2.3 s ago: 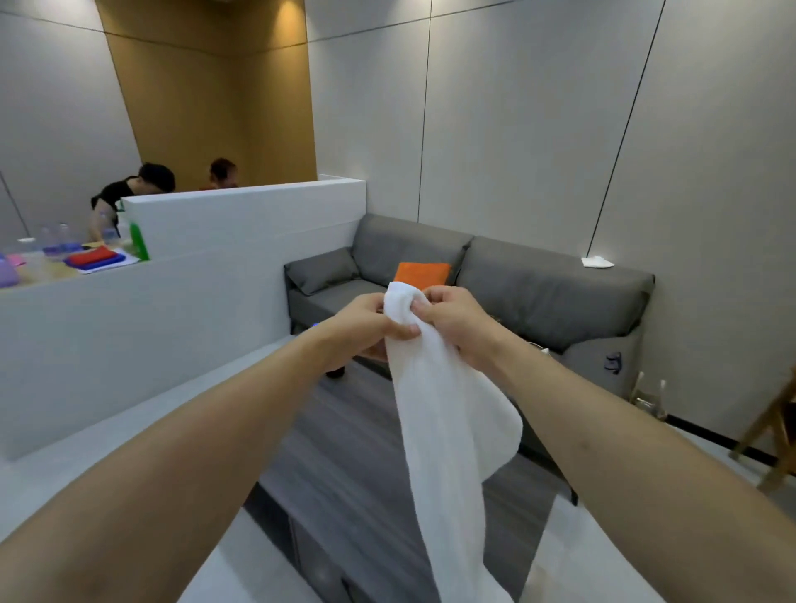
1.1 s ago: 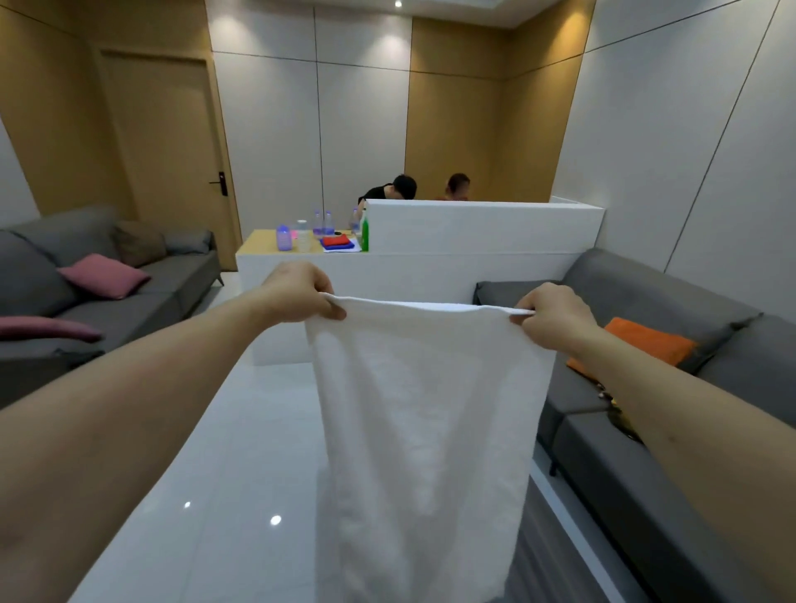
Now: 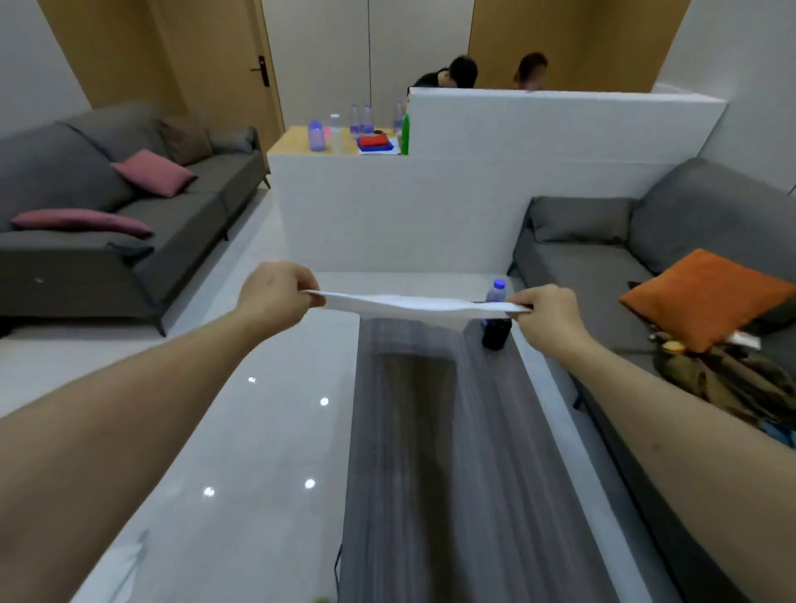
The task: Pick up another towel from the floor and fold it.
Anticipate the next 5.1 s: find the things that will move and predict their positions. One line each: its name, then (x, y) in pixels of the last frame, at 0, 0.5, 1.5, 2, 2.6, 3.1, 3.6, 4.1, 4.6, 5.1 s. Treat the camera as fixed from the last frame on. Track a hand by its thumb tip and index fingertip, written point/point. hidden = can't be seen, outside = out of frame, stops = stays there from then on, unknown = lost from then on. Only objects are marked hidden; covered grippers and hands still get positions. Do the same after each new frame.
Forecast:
white towel: (417, 307) (421, 533) (422, 597) (447, 380) (466, 302) (441, 557) outside outside (454, 586) (454, 577)
left hand: (320, 298)/(316, 299) (338, 585)/(333, 587) (336, 509)/(335, 511) (361, 249)/(357, 250) (360, 248)/(357, 250) (338, 587)/(335, 582) outside (392, 512)/(386, 499) outside outside
right hand: (525, 315)/(507, 311) outside/(540, 594) (517, 515)/(517, 520) (550, 255)/(548, 260) (597, 269)/(595, 274) outside outside (552, 544)/(553, 533) outside outside

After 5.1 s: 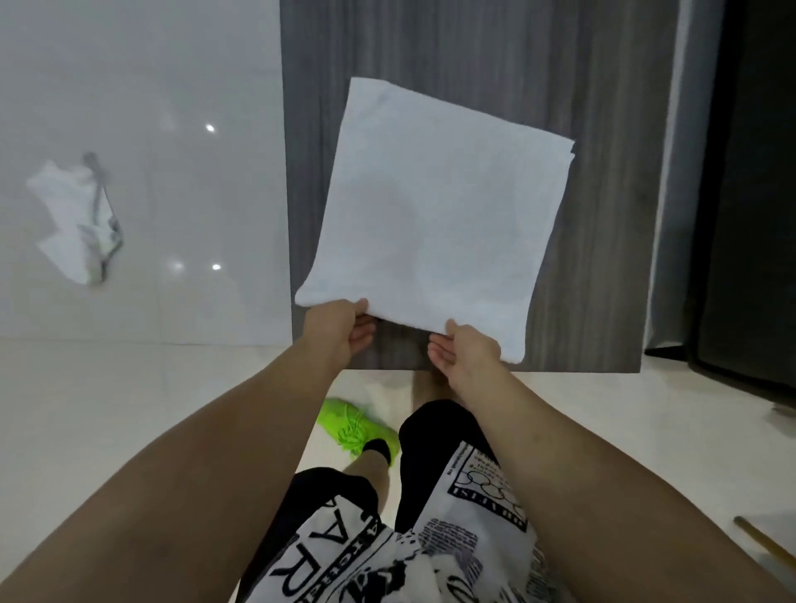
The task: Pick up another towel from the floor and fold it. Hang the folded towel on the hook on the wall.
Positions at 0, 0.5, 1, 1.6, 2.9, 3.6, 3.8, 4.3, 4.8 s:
white towel: (438, 218) (253, 330) hidden hidden hidden hidden hidden outside outside
left hand: (370, 305)/(367, 306) outside unknown
right hand: (442, 324)/(440, 331) (265, 162)/(293, 211) unknown

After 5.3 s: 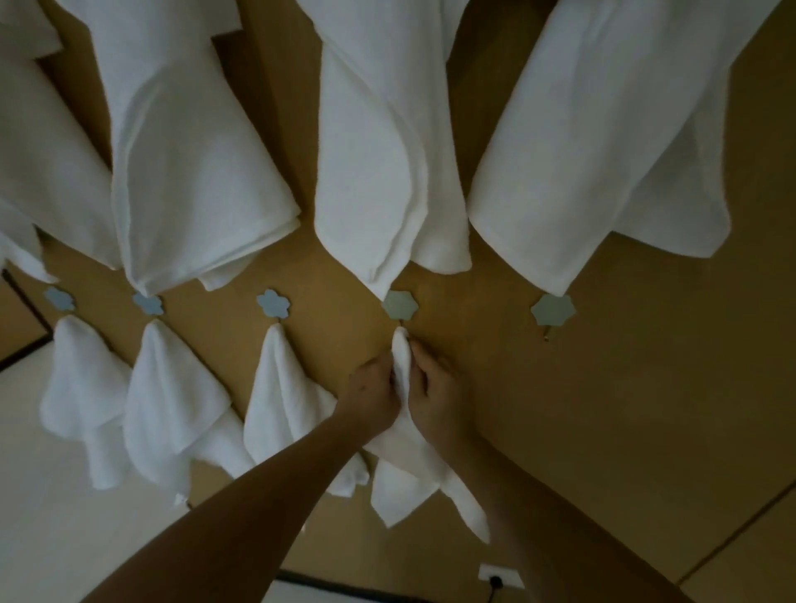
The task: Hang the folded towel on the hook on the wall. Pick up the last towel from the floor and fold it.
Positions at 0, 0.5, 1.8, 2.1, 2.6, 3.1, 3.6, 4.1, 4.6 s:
white towel: (413, 454) (391, 453) hidden hidden hidden hidden hidden hidden hidden
right hand: (414, 360)/(410, 341) (414, 395)/(410, 419) unknown

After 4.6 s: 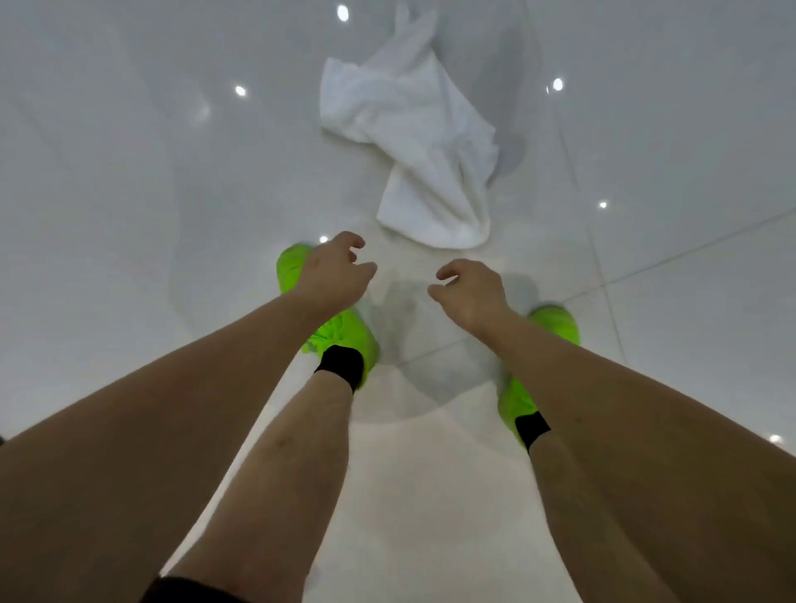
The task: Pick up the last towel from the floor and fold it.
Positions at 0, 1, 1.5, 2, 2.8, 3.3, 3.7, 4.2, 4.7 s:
white towel: (417, 137) (494, 57) hidden hidden hidden hidden hidden hidden hidden
left hand: (374, 264)/(365, 244) (519, 166)/(524, 165) unknown
right hand: (429, 287)/(435, 275) (540, 217)/(539, 188) unknown

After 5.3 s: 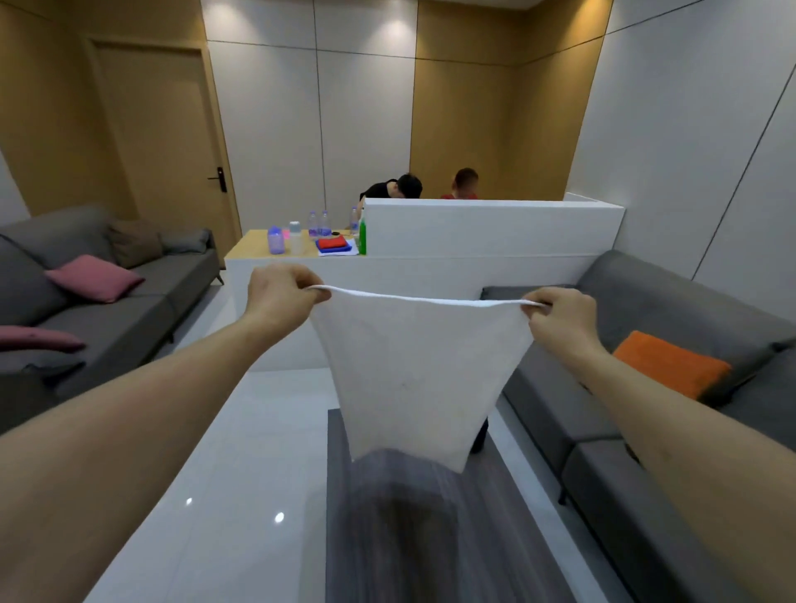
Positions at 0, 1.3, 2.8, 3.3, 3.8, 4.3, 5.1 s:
white towel: (417, 373) outside outside outside outside outside outside
left hand: (327, 289)/(324, 289) outside outside outside outside outside (361, 582)/(347, 577)
right hand: (533, 308)/(521, 306) outside outside outside outside outside (576, 582)/(580, 574)

